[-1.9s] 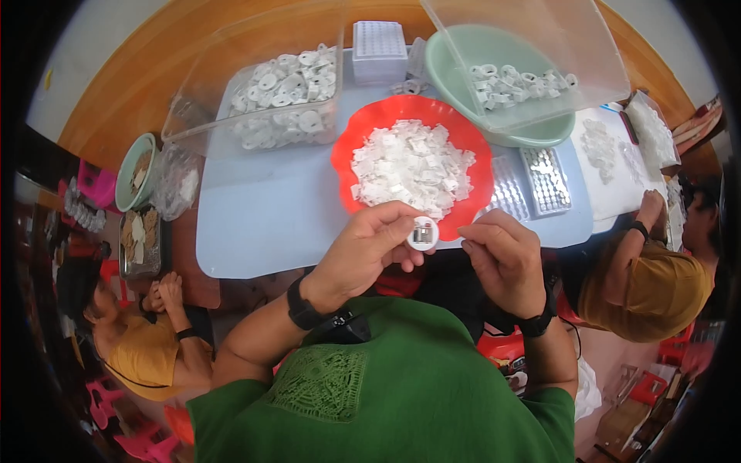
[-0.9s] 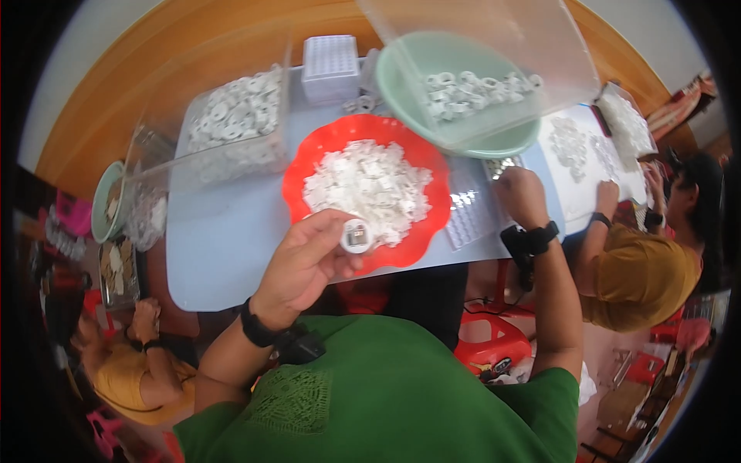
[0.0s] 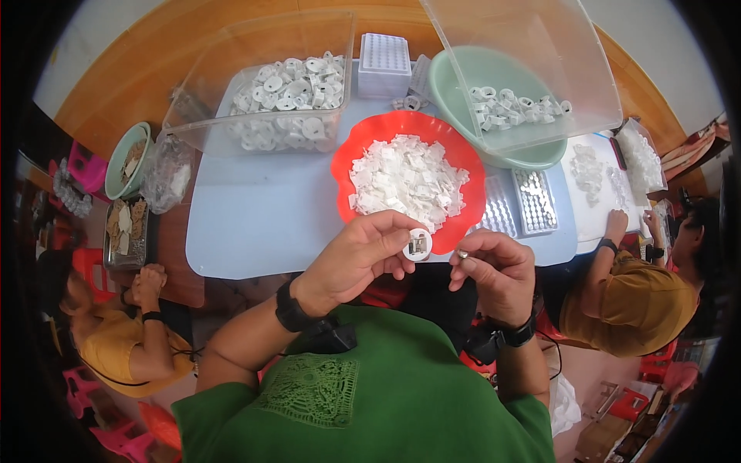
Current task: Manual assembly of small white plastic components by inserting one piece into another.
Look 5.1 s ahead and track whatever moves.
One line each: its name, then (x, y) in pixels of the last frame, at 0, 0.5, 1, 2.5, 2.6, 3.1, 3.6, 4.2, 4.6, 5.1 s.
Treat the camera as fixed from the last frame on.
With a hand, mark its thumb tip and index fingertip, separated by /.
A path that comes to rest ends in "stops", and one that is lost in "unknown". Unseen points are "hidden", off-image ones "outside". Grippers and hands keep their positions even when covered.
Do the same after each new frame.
round white plastic housing: (416, 240) (419, 255) (418, 256) (424, 258) (423, 258) (422, 266) (423, 272) (424, 261) stops
small silver button battery: (462, 255) (446, 265) (438, 258) (428, 257) (428, 258) hidden hidden hidden hidden hidden
right hand: (464, 263)/(463, 248) (447, 271)/(447, 260) (448, 265)/(448, 257) (440, 262)/(442, 256) (441, 262)/(442, 255) (438, 272)/(438, 263) (436, 272)/(444, 262) (435, 267)/(433, 257) (431, 263)/(432, 259) (430, 269)/(436, 247)

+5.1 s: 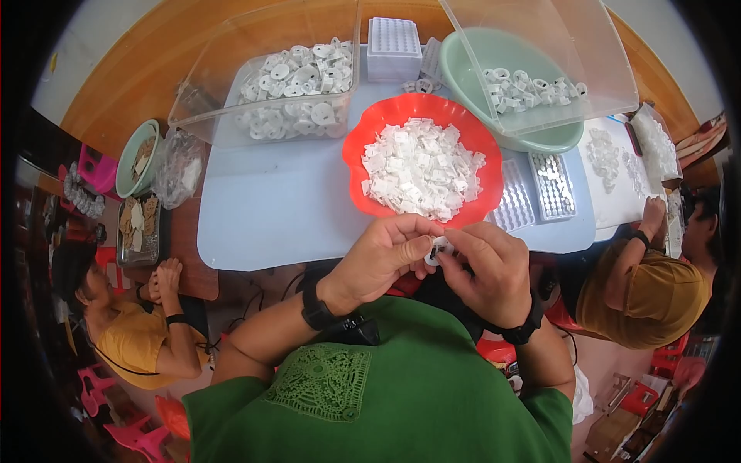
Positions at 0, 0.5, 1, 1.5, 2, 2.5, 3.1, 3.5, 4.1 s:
round white plastic housing: (438, 250) (440, 260) (441, 256) (438, 252) (445, 250) (442, 257) (433, 245) (427, 240) (428, 237)
left hand: (427, 239)/(444, 234) (437, 266)/(448, 248) (432, 257)/(451, 242) (428, 240)/(446, 238) (439, 255)/(447, 240) (436, 247)/(449, 236) (422, 252)/(442, 225) (411, 238)/(423, 214) (416, 243)/(411, 240)
right hand: (447, 256)/(453, 233) (454, 267)/(455, 247) (454, 264)/(455, 253) (449, 257)/(449, 252) (442, 271)/(447, 263) (449, 265)/(452, 258) (441, 257)/(447, 250) (436, 254)/(444, 245) (434, 248)/(445, 236)

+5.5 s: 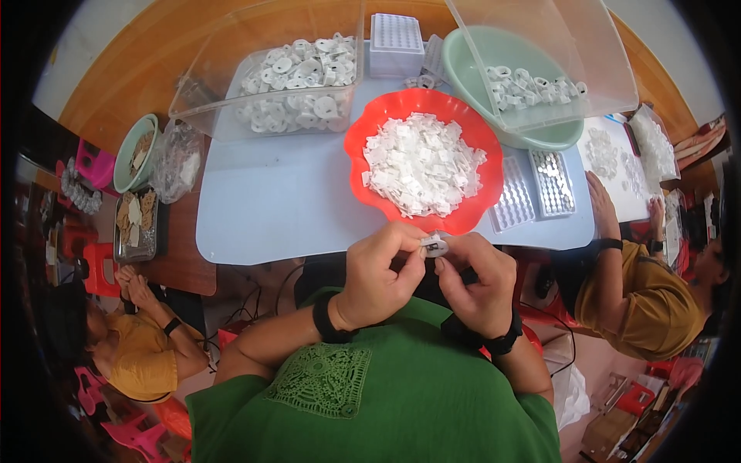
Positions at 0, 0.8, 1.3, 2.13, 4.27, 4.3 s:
round white plastic housing: (434, 245) (442, 232) (442, 230) (439, 230) (442, 220) (444, 220)
left hand: (419, 251)/(417, 246) (424, 224)/(435, 214) (427, 232)/(445, 210) (431, 239)/(443, 212) (438, 234)/(448, 201) (438, 235)/(449, 201)
right hand: (443, 261)/(446, 242) (455, 241)/(449, 233) (455, 237)/(452, 222) (447, 231)/(452, 222) (454, 225)/(459, 215) (454, 224)/(458, 213)

